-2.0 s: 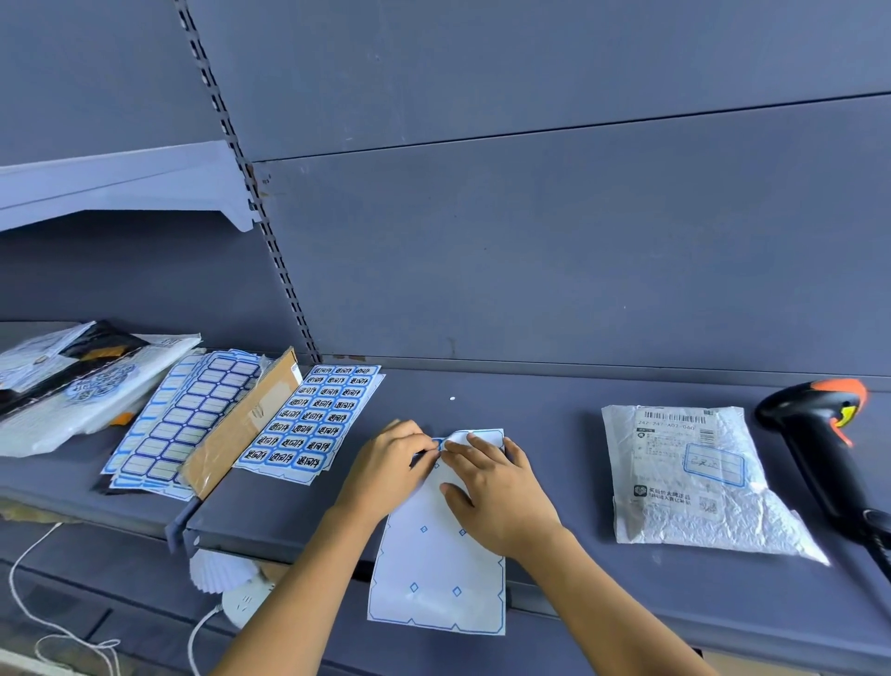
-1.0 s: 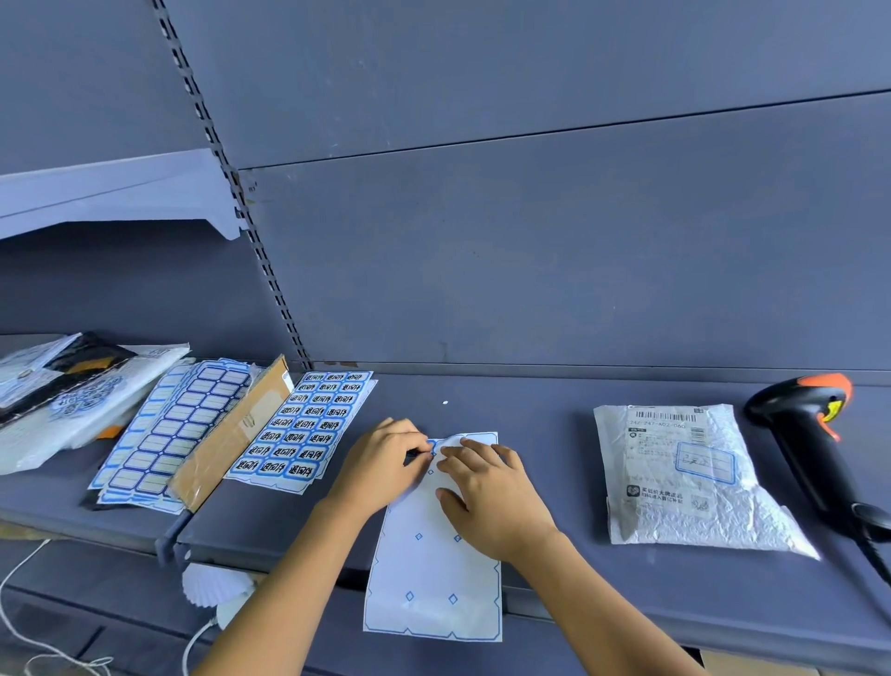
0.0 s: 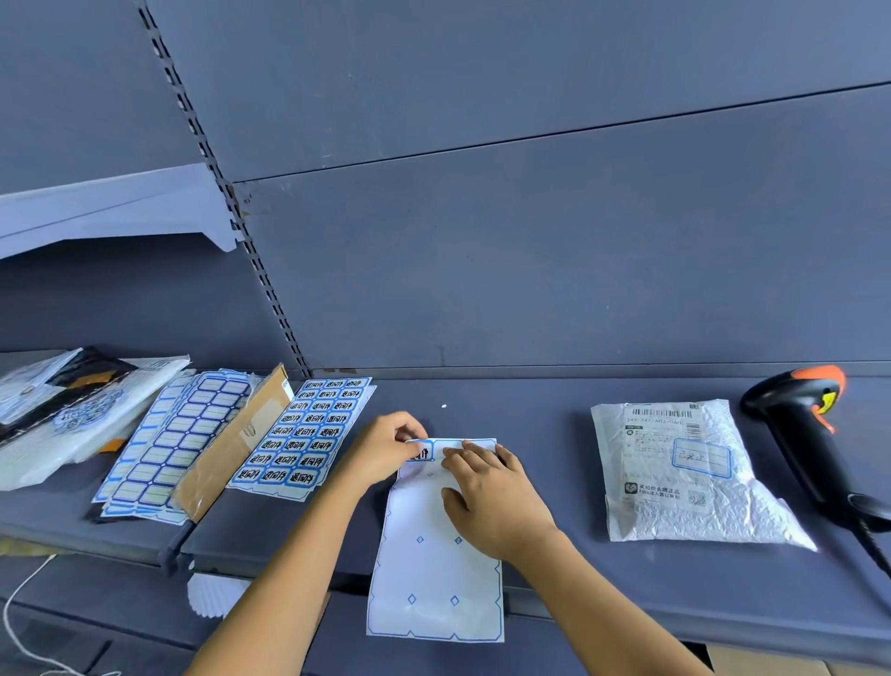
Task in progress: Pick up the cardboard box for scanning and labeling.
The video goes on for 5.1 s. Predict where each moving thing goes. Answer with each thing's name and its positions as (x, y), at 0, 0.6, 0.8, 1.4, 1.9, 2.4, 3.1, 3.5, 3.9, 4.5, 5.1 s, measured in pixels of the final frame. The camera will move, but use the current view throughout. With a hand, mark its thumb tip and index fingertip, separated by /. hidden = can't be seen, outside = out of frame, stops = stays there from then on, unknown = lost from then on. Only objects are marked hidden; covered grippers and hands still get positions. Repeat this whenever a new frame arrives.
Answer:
white plastic mailer bag: (682, 473) (682, 473) (682, 473) (682, 473) (682, 473) (682, 473) (686, 481) (696, 490) (695, 492) (826, 487) hidden
white sticker backing sheet: (436, 546) (438, 544) (438, 544) (436, 544) (438, 547) (431, 499) (431, 499) (431, 499) (431, 499) (431, 499) hidden
small blue-bordered sticker: (422, 449) (421, 437) (424, 442) (425, 448) (386, 418) (523, 423) (711, 430) (718, 434) (714, 431) outside hidden
left hand: (420, 447)/(425, 442) (415, 441)/(427, 434) (426, 457)/(436, 435) (424, 452)/(424, 441) (384, 416)/(386, 416) (509, 411)/(501, 422) (667, 461)/(660, 452) (720, 460)/(687, 432) (716, 457)/(732, 417) (691, 441)/(694, 421) unknown
right hand: (454, 485)/(442, 452) (450, 482)/(434, 449) (449, 478)/(433, 436) (454, 496)/(445, 484) (451, 495)/(441, 494) (534, 411)/(536, 435) (736, 447)/(750, 458) (739, 444)/(761, 469) (720, 464)/(744, 486) outside unknown

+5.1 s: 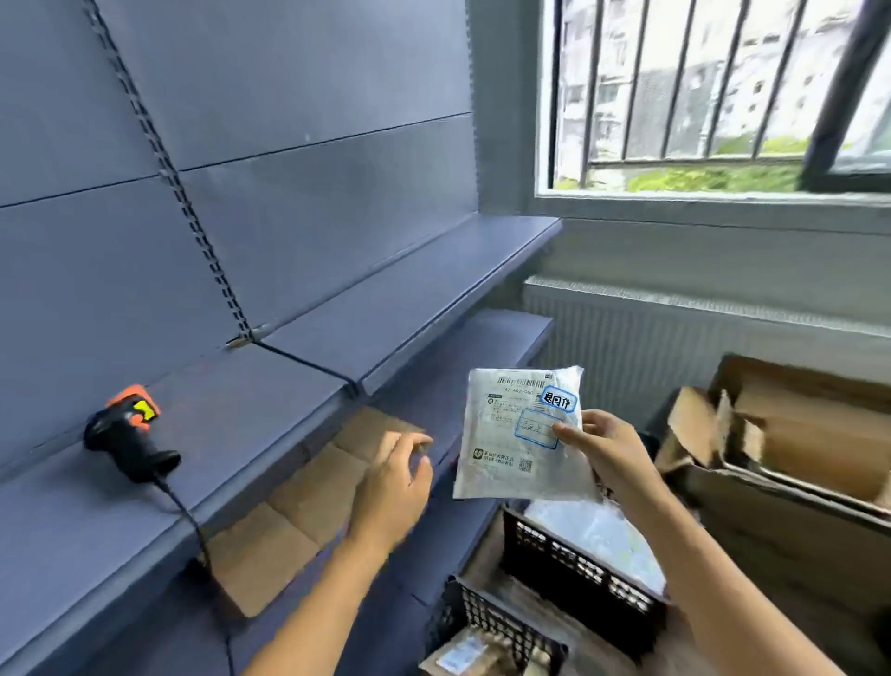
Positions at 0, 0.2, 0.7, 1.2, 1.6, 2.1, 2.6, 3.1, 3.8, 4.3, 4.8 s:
white plastic mailer bag: (522, 435) (711, 503) outside outside (778, 387) (694, 346) (593, 377) (578, 468) (556, 529) (555, 514) (554, 515)
small blue-bordered sticker: (558, 400) (774, 481) outside outside (823, 353) (722, 310) (605, 336) (577, 426) (554, 495) (554, 485) (557, 482)
left hand: (423, 453)/(428, 439) (561, 496)/(569, 483) (777, 559)/(776, 545) (760, 464)/(763, 458) (693, 372)/(695, 370) (672, 329)/(671, 352) (610, 386)/(603, 386) (592, 482)/(584, 482) (566, 545)/(561, 550) (568, 517)/(562, 519) (568, 551)/(563, 554)
right hand: (548, 426)/(552, 425) (751, 504)/(760, 501) outside outside (810, 375)/(818, 372) (716, 330)/(718, 331) (639, 333)/(638, 337) (631, 435)/(634, 434) (596, 507)/(597, 509) (584, 501)/(586, 506) (567, 525)/(564, 531)

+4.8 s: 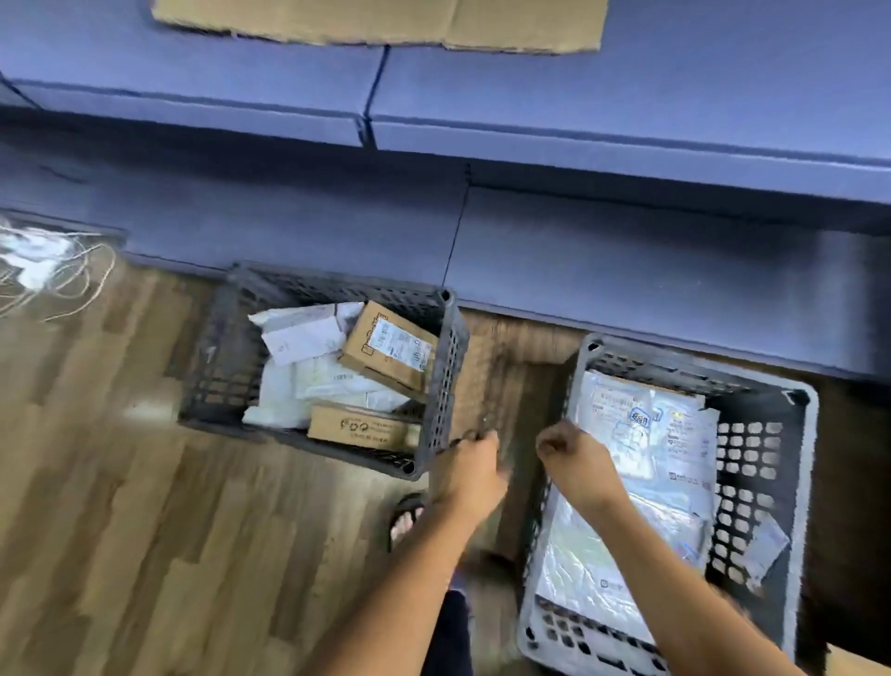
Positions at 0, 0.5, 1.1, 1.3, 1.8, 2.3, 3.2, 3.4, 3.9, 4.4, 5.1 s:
flat cardboard box with shipping label: (362, 428) (346, 423) (369, 427) (372, 429) (322, 376) outside hidden hidden hidden hidden hidden
left hand: (499, 457)/(496, 448) (287, 391)/(289, 379) (273, 408)/(279, 401) (268, 412)/(277, 407) (251, 403)/(253, 400) outside outside unknown
right hand: (547, 451)/(534, 446) (328, 407)/(344, 383) (316, 433)/(306, 396) (308, 438)/(309, 414) (289, 357)/(298, 331) outside unknown

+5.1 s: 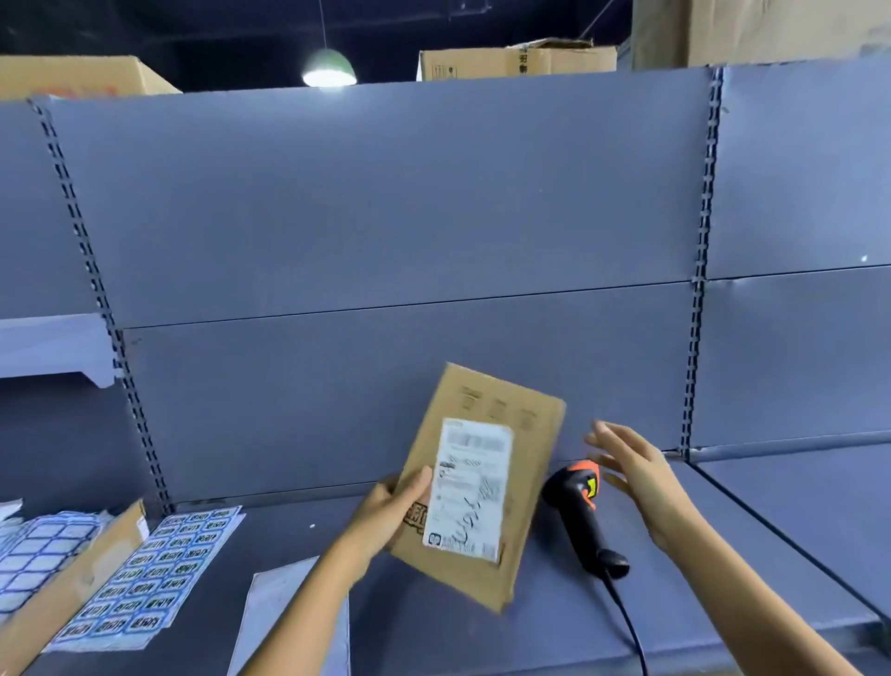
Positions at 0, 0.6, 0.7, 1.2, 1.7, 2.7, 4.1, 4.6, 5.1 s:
flat cardboard box with shipping label: (476, 485) (460, 474) (461, 471) (451, 468) (452, 470) (463, 479) (339, 552) (335, 553) (296, 543)
black and orange barcode scanner: (582, 513) (576, 497) (576, 498) (480, 478) (481, 480) (593, 512) stops
left hand: (439, 463)/(435, 481) (424, 488)/(430, 502) (422, 487)/(432, 499) (419, 480)/(433, 497) (418, 484)/(430, 495) (419, 477)/(437, 498) (282, 604)/(287, 597) (259, 609)/(271, 601) (257, 595)/(255, 605)
right hand: (589, 431)/(582, 430) (567, 521)/(588, 510) (569, 523)/(588, 514) (462, 511)/(468, 507) (467, 513)/(469, 511) (485, 471)/(502, 449) (371, 530)/(395, 544) (365, 531)/(394, 546) (266, 516)/(270, 492)

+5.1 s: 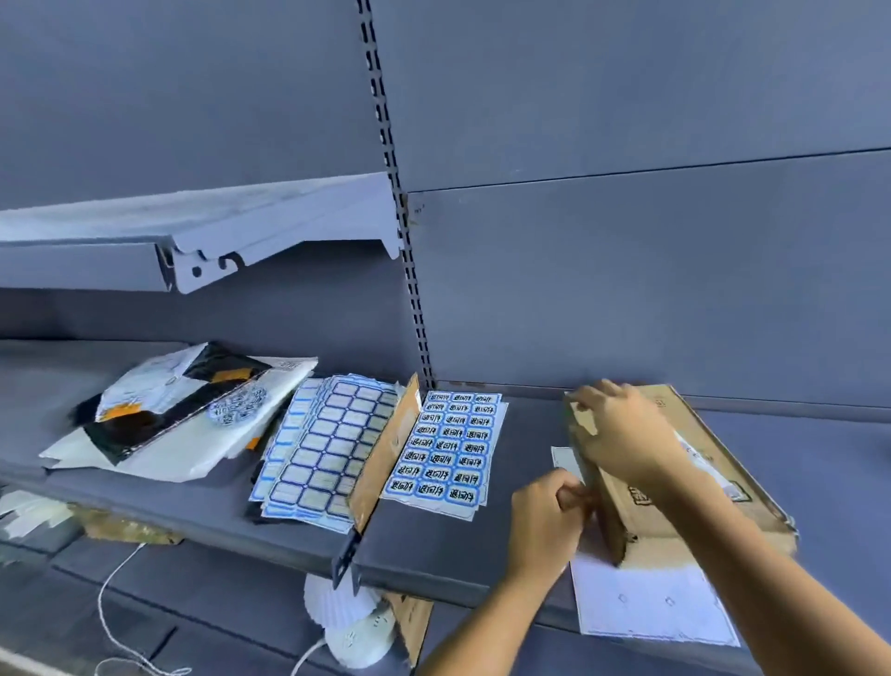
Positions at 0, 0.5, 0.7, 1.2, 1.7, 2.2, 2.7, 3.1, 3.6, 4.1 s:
sheet of blue-bordered stickers: (445, 447) (453, 441) (456, 441) (458, 440) (483, 435) (526, 426) (588, 439) (586, 445) (579, 456) (575, 461)
small blue-bordered sticker: hidden hidden hidden hidden hidden hidden (645, 491) (641, 493) (641, 508) (636, 507)
left hand: (580, 500)/(587, 512) (480, 493)/(451, 452) (481, 488)/(454, 452) (489, 484)/(473, 462) (507, 478)/(506, 455) (561, 484)/(557, 467) (657, 498)/(657, 494) (657, 495)/(644, 504) (650, 503)/(636, 515) (634, 505)/(634, 522)
right hand: (575, 418)/(568, 391) (505, 447)/(494, 448) (515, 452)/(510, 461) (501, 479)/(499, 477) (507, 476)/(517, 465) (560, 470)/(576, 458) (662, 501)/(670, 483) (658, 508)/(673, 487) (649, 517)/(677, 502) (646, 521)/(665, 510)

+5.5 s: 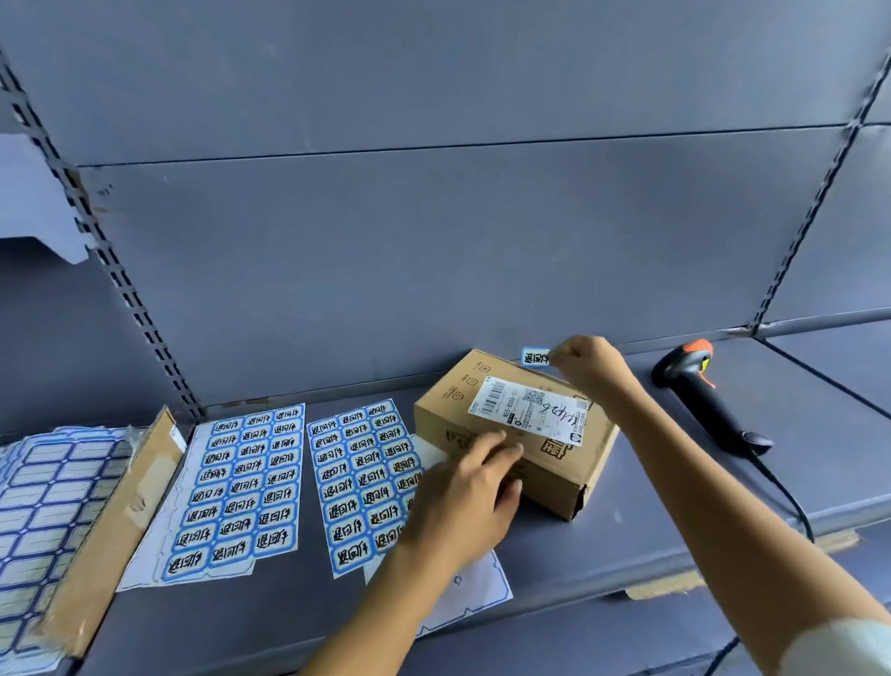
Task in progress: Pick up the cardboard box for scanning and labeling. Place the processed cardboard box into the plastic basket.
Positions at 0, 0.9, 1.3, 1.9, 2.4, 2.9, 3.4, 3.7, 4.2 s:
flat cardboard box with shipping label: (519, 422) (526, 422) (537, 420) (764, 573) hidden hidden hidden hidden outside
small blue-bordered sticker: (536, 357) (520, 374) (537, 359) (872, 543) hidden hidden hidden hidden hidden
left hand: (518, 477)/(521, 448) (506, 482)/(522, 442) (480, 481)/(503, 448) (496, 511)/(514, 496) outside unknown
right hand: (559, 356)/(565, 372) (542, 366)/(562, 399) (579, 389)/(586, 379) outside unknown

